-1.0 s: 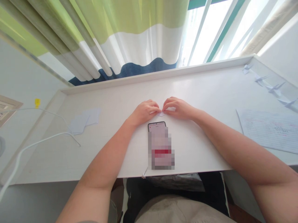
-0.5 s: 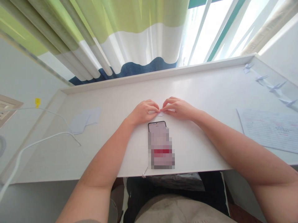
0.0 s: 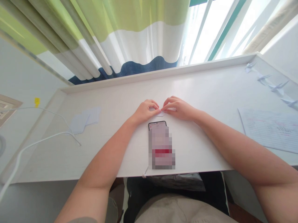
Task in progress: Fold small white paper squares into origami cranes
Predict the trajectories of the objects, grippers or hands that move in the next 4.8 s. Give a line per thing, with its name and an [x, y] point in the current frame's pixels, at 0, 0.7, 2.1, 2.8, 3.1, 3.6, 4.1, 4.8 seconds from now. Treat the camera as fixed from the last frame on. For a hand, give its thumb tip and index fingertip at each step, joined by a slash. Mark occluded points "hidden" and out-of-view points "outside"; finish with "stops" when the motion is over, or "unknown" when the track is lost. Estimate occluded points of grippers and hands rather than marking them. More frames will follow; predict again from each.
right hand: [164, 111]/[161, 113] [161, 110]/[161, 111] [162, 110]/[162, 113] [162, 111]/[161, 107] [165, 105]/[164, 105] [162, 110]/[162, 108] [162, 110]/[162, 109] [165, 112]/[161, 117]

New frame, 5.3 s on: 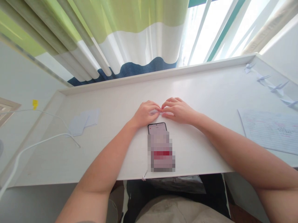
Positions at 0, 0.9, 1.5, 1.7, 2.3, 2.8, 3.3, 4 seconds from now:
right hand: [163, 115]/[159, 116] [163, 113]/[162, 116] [163, 111]/[164, 114] stops

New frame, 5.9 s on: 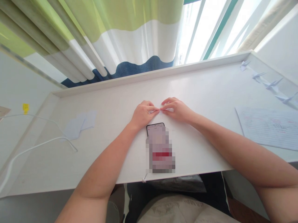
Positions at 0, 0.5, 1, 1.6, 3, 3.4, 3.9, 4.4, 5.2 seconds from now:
right hand: [163, 111]/[159, 112] [162, 111]/[160, 113] [162, 111]/[159, 113] [162, 111]/[159, 115] [164, 112]/[159, 108] [167, 107]/[164, 109] [164, 109]/[163, 111] [166, 109]/[164, 112] [163, 108]/[163, 112]

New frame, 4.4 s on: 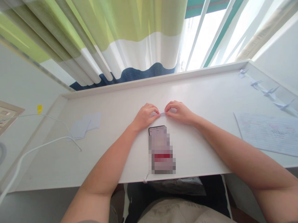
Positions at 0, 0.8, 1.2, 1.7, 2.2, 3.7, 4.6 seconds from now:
small folded white paper: [162, 114] [162, 114] [160, 106] [163, 105] [162, 109] [164, 109] [162, 104]
left hand: [160, 115]/[159, 116] [159, 114]/[159, 116] [158, 108]/[154, 110] [163, 110]/[156, 110] [165, 107]/[162, 116] [165, 107]/[163, 115] [163, 104]/[163, 107]
right hand: [167, 113]/[165, 115] [165, 112]/[165, 115] [162, 107]/[164, 101] [162, 107]/[162, 110] [161, 107]/[164, 112] [164, 106]/[167, 111] [163, 104]/[166, 109]

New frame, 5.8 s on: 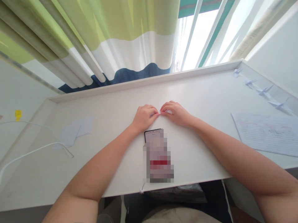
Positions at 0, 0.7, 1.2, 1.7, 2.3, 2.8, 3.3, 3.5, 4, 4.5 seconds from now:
left hand: [158, 114]/[158, 116] [157, 114]/[158, 113] [157, 114]/[159, 114] [157, 112]/[159, 113] [157, 112]/[159, 112] [156, 113]/[155, 109] [157, 113]/[154, 110] [157, 112]/[155, 112] [159, 116]/[159, 117] [158, 116]/[160, 116]

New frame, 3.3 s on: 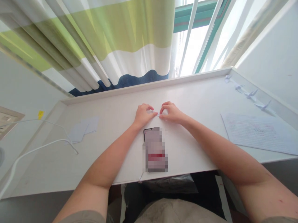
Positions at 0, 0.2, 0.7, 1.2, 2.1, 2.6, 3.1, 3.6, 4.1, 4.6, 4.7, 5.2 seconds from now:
left hand: [156, 114]/[153, 111] [156, 113]/[153, 113] [157, 116]/[157, 117] [156, 116]/[158, 117] [157, 114]/[158, 115] stops

